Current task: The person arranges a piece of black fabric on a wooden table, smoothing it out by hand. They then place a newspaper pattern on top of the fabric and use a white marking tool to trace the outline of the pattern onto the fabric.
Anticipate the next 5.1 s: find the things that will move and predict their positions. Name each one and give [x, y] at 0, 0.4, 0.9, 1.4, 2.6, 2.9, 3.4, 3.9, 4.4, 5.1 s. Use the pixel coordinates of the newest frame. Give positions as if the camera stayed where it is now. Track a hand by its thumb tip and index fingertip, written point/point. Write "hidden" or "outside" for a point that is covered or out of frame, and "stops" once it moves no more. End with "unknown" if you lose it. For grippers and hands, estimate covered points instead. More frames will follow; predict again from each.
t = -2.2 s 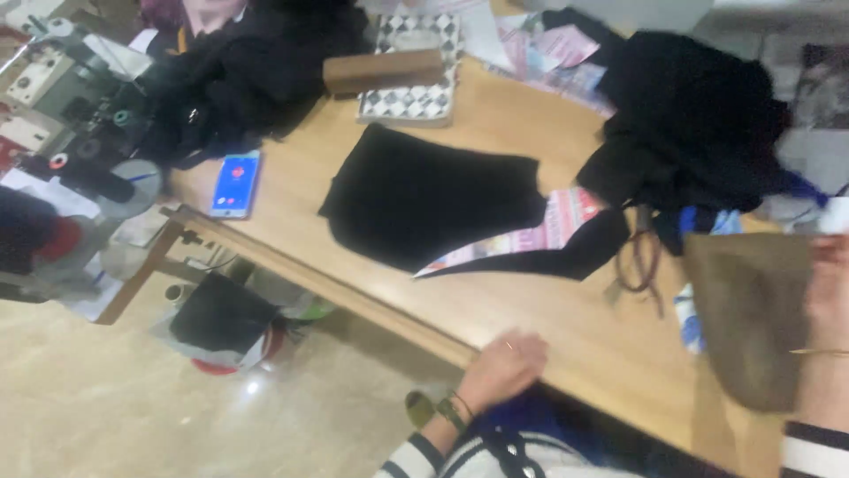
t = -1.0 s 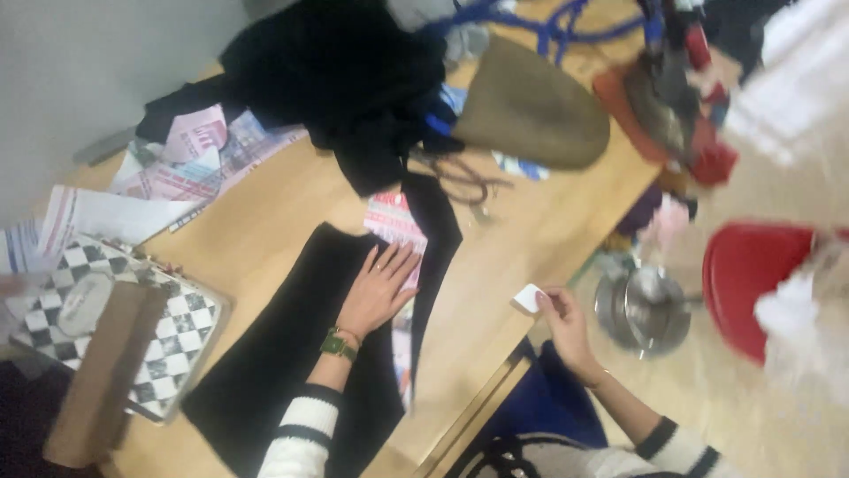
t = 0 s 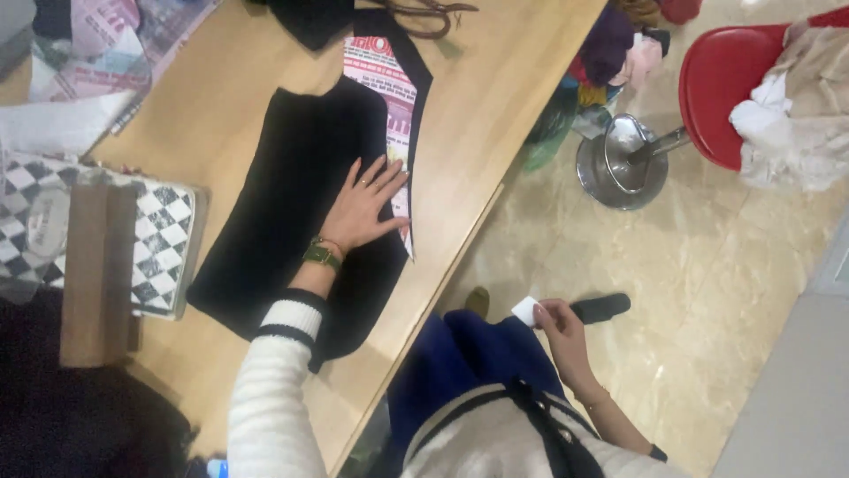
white tailor's chalk: [527, 311] [468, 335] [395, 314] [393, 313] [383, 299] [385, 301] [386, 302] [388, 309] [381, 293] [431, 277]
left hand: [413, 223]/[408, 174] [405, 207]/[405, 168] [394, 246]/[406, 225] [388, 241]/[405, 217] [386, 252]/[405, 229] [386, 259]/[405, 231] [386, 258]/[404, 232] [384, 263]/[404, 238] stops
right hand: [534, 305]/[532, 306] [474, 331]/[475, 327] [394, 311]/[400, 309] [391, 311]/[395, 309] [384, 295]/[389, 294] [386, 297]/[391, 295] [387, 298]/[392, 296] [387, 306]/[392, 304] [381, 291]/[388, 290] [438, 273]/[439, 270]

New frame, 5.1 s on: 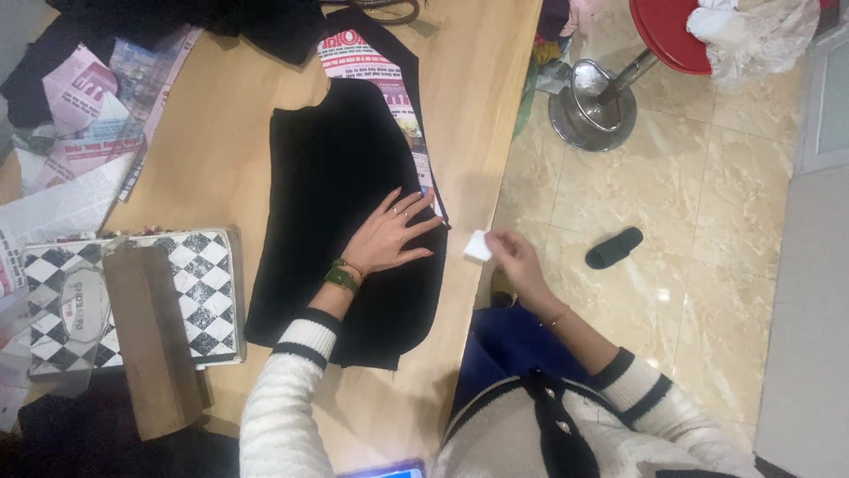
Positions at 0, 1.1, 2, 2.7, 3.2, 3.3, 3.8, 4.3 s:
white tailor's chalk: [479, 246] [477, 230] [434, 259] [442, 261] [446, 265] [447, 266] [439, 266] [440, 266]
left hand: [434, 252]/[442, 221] [432, 257]/[442, 221] [429, 240]/[437, 210] [415, 156]/[407, 154] [419, 161]/[413, 157] [419, 161]/[413, 158] [418, 160]/[413, 157] [420, 161]/[401, 141]
right hand: [486, 239]/[483, 238] [481, 232]/[481, 231] [438, 257]/[442, 256] [444, 257]/[448, 257] [449, 264]/[452, 263] [449, 264]/[451, 262] [441, 263]/[446, 263] [441, 261]/[445, 262]

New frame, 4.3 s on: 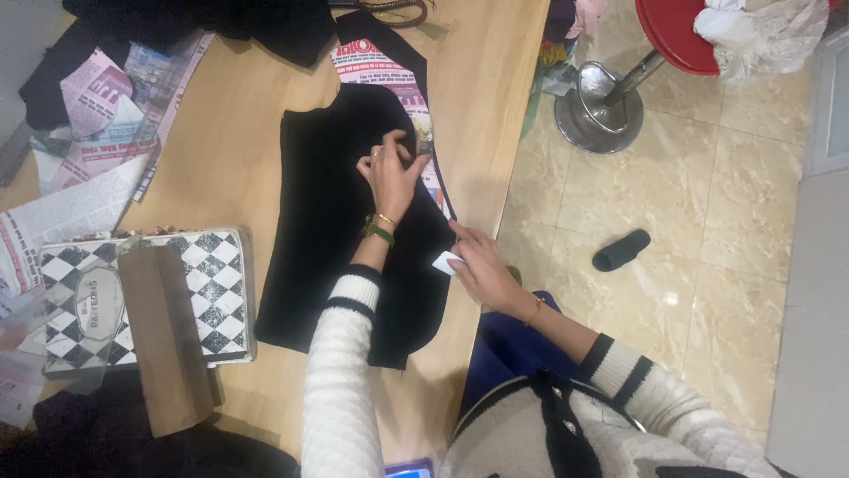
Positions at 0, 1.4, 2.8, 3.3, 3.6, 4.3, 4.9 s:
white tailor's chalk: [446, 263] [471, 270] [469, 275] [469, 275] [462, 274] [449, 265] [451, 266]
left hand: [426, 160]/[407, 140] [440, 239]/[446, 216] [439, 245]/[444, 219] [439, 246]/[446, 218] [438, 246]/[447, 216] [439, 243]/[443, 211] [431, 228]/[431, 201]
right hand: [447, 258]/[452, 259] [477, 268]/[480, 267] [471, 272]/[475, 271] [470, 273]/[475, 272] [465, 271]/[469, 270] [451, 264]/[457, 262] [452, 263]/[457, 263]

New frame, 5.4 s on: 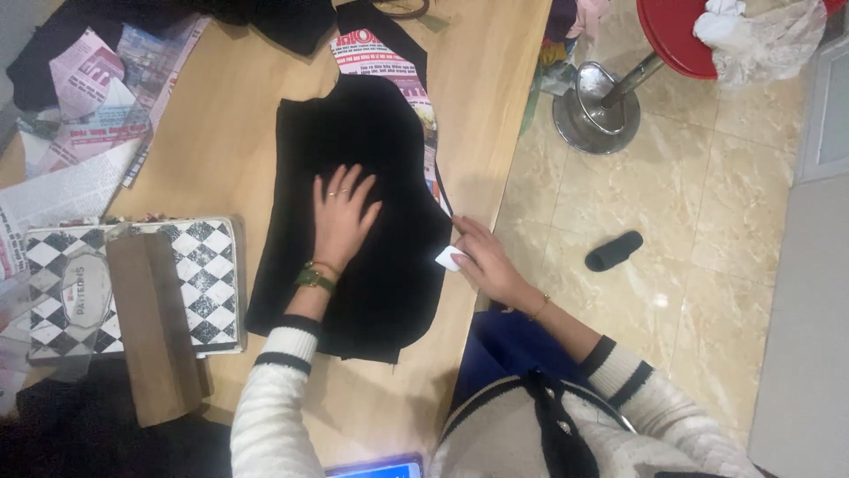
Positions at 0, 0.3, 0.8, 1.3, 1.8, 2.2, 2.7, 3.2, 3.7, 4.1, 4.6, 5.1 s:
white tailor's chalk: [448, 258] [460, 231] [463, 170] [464, 170] [464, 170] [464, 170] [464, 170] [464, 170] [464, 170] [461, 169] hidden hidden
left hand: [381, 205]/[374, 179] [358, 208]/[340, 184] [327, 223]/[317, 226] [414, 252]/[405, 236] [453, 236]/[448, 228] [445, 230]/[445, 228] [445, 232]/[447, 226] [432, 230]/[432, 219] [434, 231]/[444, 218] [436, 233]/[445, 217] [442, 234]/[450, 217] [443, 233]/[450, 215]
right hand: [452, 257]/[455, 256] [464, 228]/[469, 225] [465, 170]/[471, 156] [463, 229]/[447, 215] [471, 218]/[455, 204] [472, 220]/[458, 205] [469, 239]/[459, 223] [460, 246]/[451, 222] [455, 248]/[446, 222] [463, 192]/[458, 175] [422, 160]/[432, 127] [417, 152]/[433, 117]

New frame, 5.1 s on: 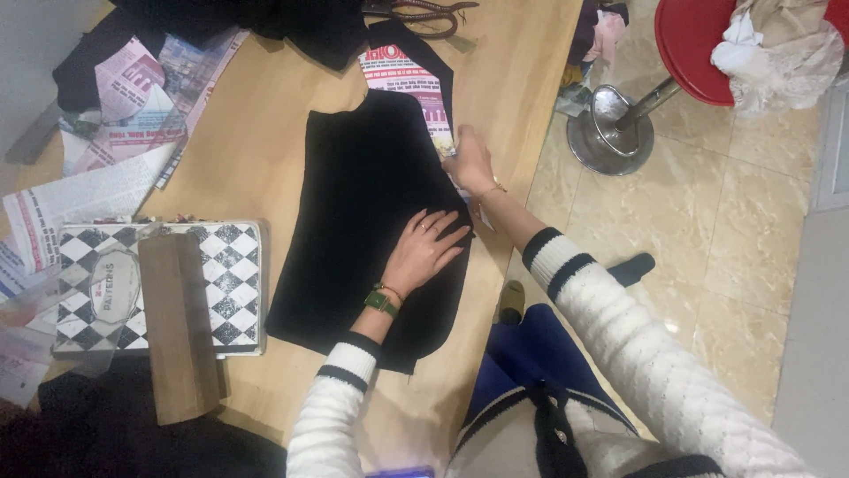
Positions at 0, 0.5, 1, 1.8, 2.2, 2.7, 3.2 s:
white tailor's chalk: hidden hidden [463, 185] [480, 179] stops
right hand: [438, 168]/[454, 135] [438, 165]/[451, 137] [437, 149]/[448, 129] [450, 146]/[453, 143] [441, 142]/[448, 145] [447, 148]/[449, 143] [480, 161]/[490, 153]

